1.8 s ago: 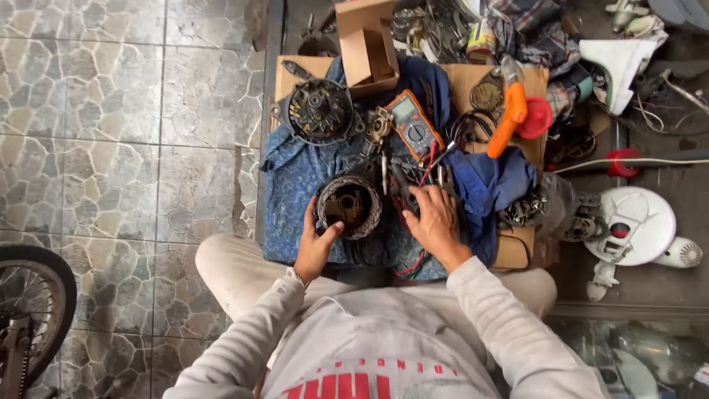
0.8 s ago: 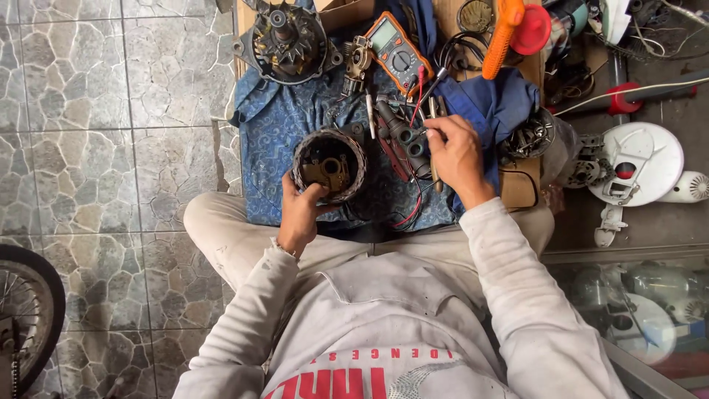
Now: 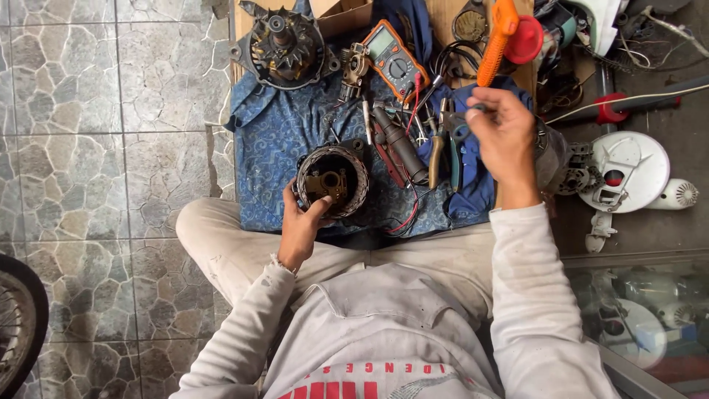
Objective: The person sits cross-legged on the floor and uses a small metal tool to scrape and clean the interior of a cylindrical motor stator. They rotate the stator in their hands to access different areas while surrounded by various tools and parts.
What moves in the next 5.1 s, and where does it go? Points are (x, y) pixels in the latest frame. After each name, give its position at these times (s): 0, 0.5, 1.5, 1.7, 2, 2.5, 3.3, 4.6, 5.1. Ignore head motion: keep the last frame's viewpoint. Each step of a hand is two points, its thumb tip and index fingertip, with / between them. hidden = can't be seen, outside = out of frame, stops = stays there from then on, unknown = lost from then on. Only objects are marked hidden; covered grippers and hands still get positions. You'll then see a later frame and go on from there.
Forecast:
cylindrical motor stator: (332, 182) (332, 181) (305, 177) (298, 170) (300, 177) (305, 181) (317, 176) (338, 180) (330, 175)
small clear-handled screwdriver: hidden hidden hidden hidden hidden hidden hidden (425, 128) (410, 131)
dark gray cylindrical tool: (401, 146) (399, 134) (431, 121) (395, 136) (399, 135) (405, 141) stops
left hand: (331, 195)/(298, 177) (331, 193)/(297, 177) (300, 199)/(286, 179) (293, 192)/(280, 173) (294, 197)/(284, 176) (298, 204)/(285, 180) (309, 196)/(297, 176) (325, 194)/(308, 174) (318, 183)/(300, 170)
right hand: (468, 113)/(473, 91) (408, 164)/(415, 145) (424, 152)/(439, 141) (396, 162)/(409, 147) (395, 160)/(409, 145) (355, 151)/(354, 154) (439, 129)/(445, 127) (427, 139)/(439, 148) (421, 150)/(422, 146)

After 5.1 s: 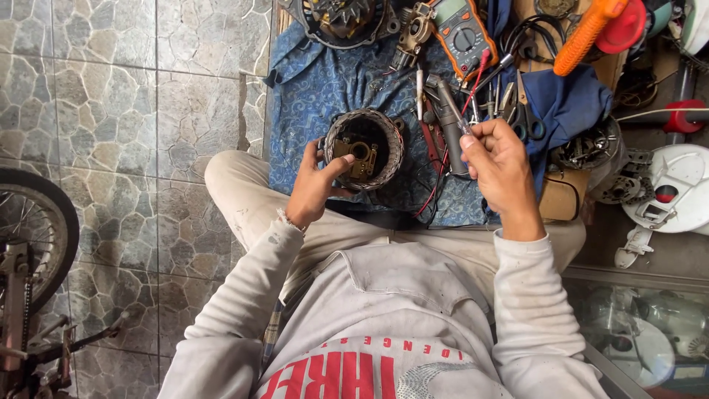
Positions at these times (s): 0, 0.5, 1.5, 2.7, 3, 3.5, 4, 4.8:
cylindrical motor stator: (363, 150) (372, 153) (373, 151) (374, 154) stops
small clear-handled screwdriver: (459, 116) (410, 158) (376, 165) (375, 161) (375, 159) (374, 153) stops
left hand: (351, 157)/(332, 139) (355, 162)/(337, 140) (370, 169)/(331, 136) (374, 163)/(340, 133) (371, 167)/(340, 135) (367, 162)/(342, 124) (371, 177)/(338, 126) (377, 209)/(334, 128)
right hand: (467, 139)/(469, 135) (412, 169)/(409, 152) (379, 170)/(380, 158) (381, 167)/(379, 160) stops

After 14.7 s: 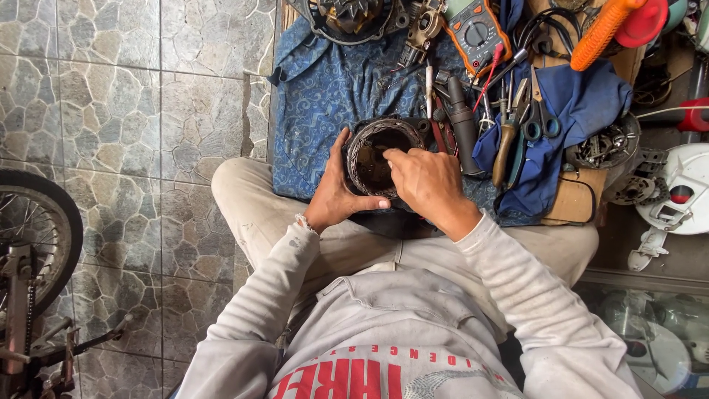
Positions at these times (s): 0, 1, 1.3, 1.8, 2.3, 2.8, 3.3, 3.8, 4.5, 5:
small clear-handled screwdriver: (384, 153) (387, 153) (387, 154) (387, 153) (386, 151) (387, 151) (385, 148) (386, 150) (443, 158) (444, 159)
left hand: (390, 211)/(344, 127) (390, 210)/(346, 126) (389, 210)/(345, 126) (390, 209)/(345, 126) (390, 208)/(345, 126) (391, 207)/(345, 126) (390, 211)/(345, 128) (391, 211)/(346, 128) (400, 210)/(345, 127) (367, 170)/(353, 113)
right hand: (395, 162)/(389, 159) (400, 165)/(392, 158) (401, 165)/(391, 158) (399, 166)/(391, 158) (398, 163)/(390, 157) (397, 163)/(392, 156) (400, 156)/(393, 154) (397, 156)/(390, 153) (454, 178)/(445, 150) (450, 169)/(450, 149)

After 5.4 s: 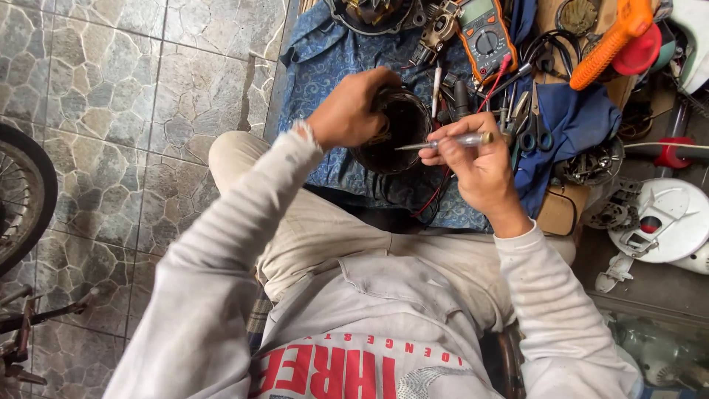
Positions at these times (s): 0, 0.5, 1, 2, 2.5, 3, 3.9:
cylindrical motor stator: (391, 131) (390, 119) (402, 118) (394, 125) stops
small clear-handled screwdriver: (445, 142) (417, 144) (427, 150) (412, 158) stops
left hand: (377, 115)/(398, 88) (394, 89)/(403, 66) (380, 132)/(395, 68) (394, 100)/(395, 79) stops
right hand: (444, 145)/(454, 133) (400, 145)/(409, 134) (411, 148)/(417, 138) (399, 155)/(401, 149) stops

